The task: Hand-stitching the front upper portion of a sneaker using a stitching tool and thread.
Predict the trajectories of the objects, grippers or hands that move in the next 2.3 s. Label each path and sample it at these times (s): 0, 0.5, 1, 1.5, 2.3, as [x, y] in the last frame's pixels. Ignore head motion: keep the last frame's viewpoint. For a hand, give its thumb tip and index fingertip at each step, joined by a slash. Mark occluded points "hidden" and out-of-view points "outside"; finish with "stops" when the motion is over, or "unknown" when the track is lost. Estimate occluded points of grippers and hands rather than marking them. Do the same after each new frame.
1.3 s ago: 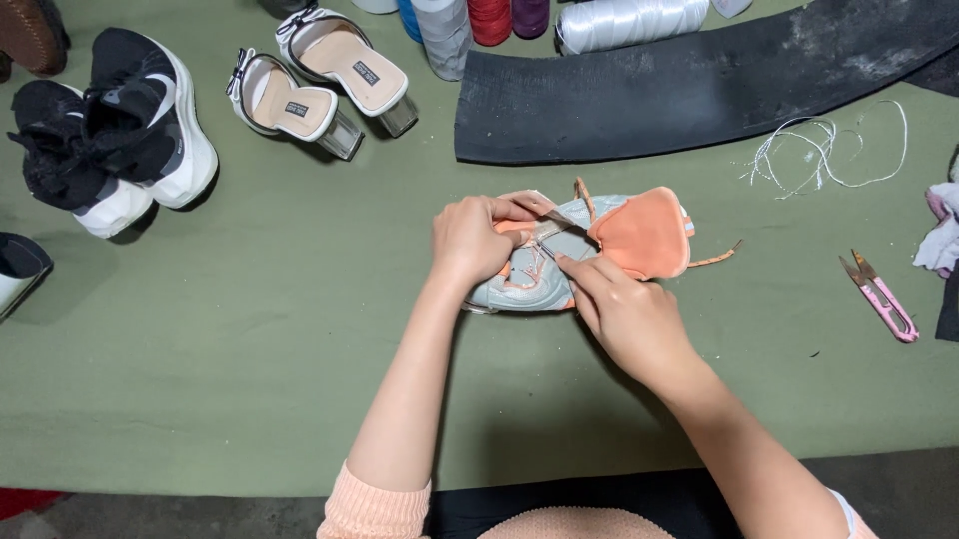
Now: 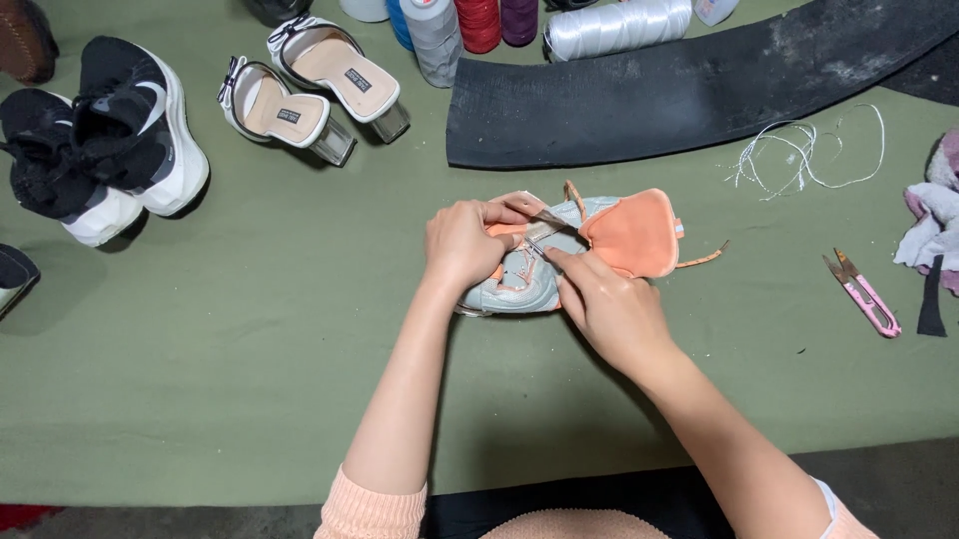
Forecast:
gray and orange sneaker: [566, 253] [566, 254] [567, 253] [573, 253] [572, 232]
wooden-handled stitching awl: [541, 252] [543, 255] [548, 261] [731, 280] [695, 304]
right hand: [568, 279]/[553, 262] [564, 284]/[553, 266] [575, 287]/[559, 271] [718, 279]/[739, 256] [527, 251]/[525, 243]

